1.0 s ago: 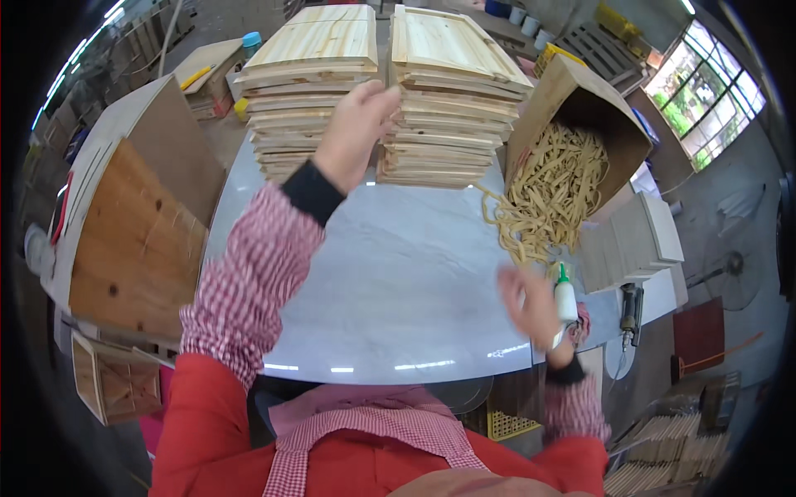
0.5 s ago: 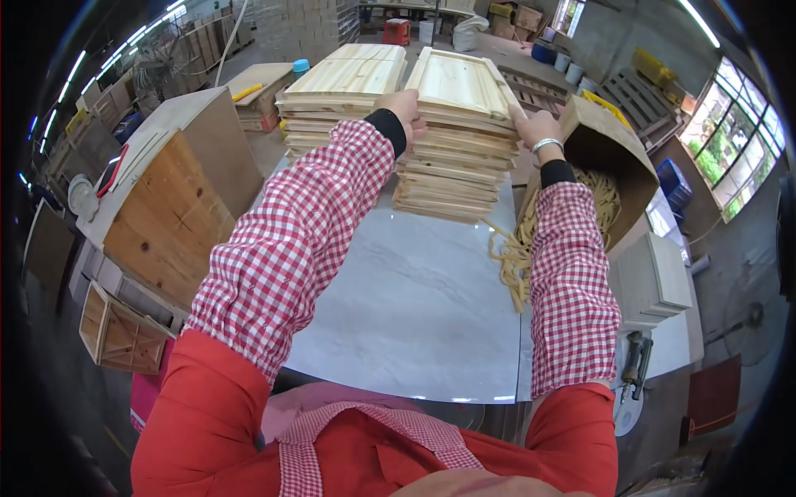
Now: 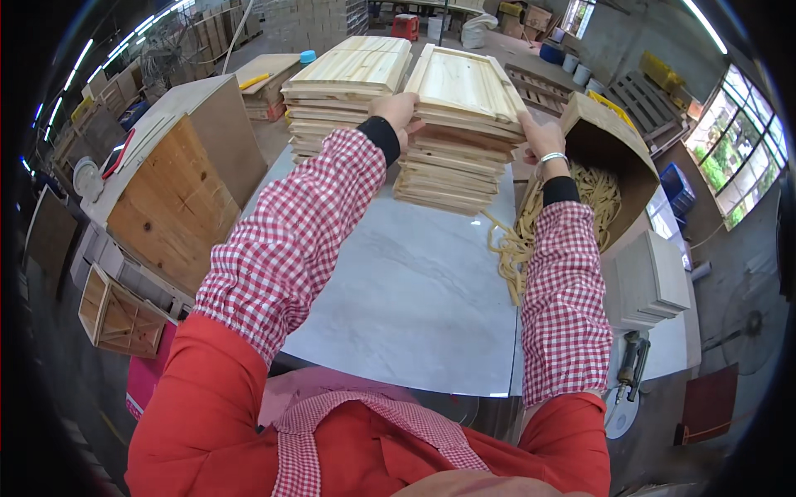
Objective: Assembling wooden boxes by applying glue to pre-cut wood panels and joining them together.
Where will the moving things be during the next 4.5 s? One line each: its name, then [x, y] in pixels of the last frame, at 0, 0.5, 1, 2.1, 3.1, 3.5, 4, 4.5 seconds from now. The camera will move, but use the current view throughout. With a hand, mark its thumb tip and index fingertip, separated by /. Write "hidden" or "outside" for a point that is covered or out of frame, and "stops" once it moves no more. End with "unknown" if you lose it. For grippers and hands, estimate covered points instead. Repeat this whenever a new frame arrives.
grooved wooden panel: [463, 84] [459, 120] [416, 294] [277, 299] [283, 315] [344, 339] [345, 330] [332, 340]
grooved wooden panel: hidden hidden hidden [381, 331] [367, 315] [388, 285] [406, 260] [403, 263]
left hand: [414, 92]/[411, 97] [407, 146]/[409, 151] [362, 355]/[372, 332] [285, 347]/[281, 325] [268, 350]/[277, 340] [313, 378]/[324, 366] [317, 368]/[327, 359] [294, 375]/[304, 366]
right hand: [519, 111]/[525, 135] [542, 163]/[534, 183] [482, 379]/[496, 370] [404, 387]/[434, 358] [404, 339]/[427, 314] [412, 375]/[421, 365] [447, 328]/[452, 320] [562, 335]/[583, 336]

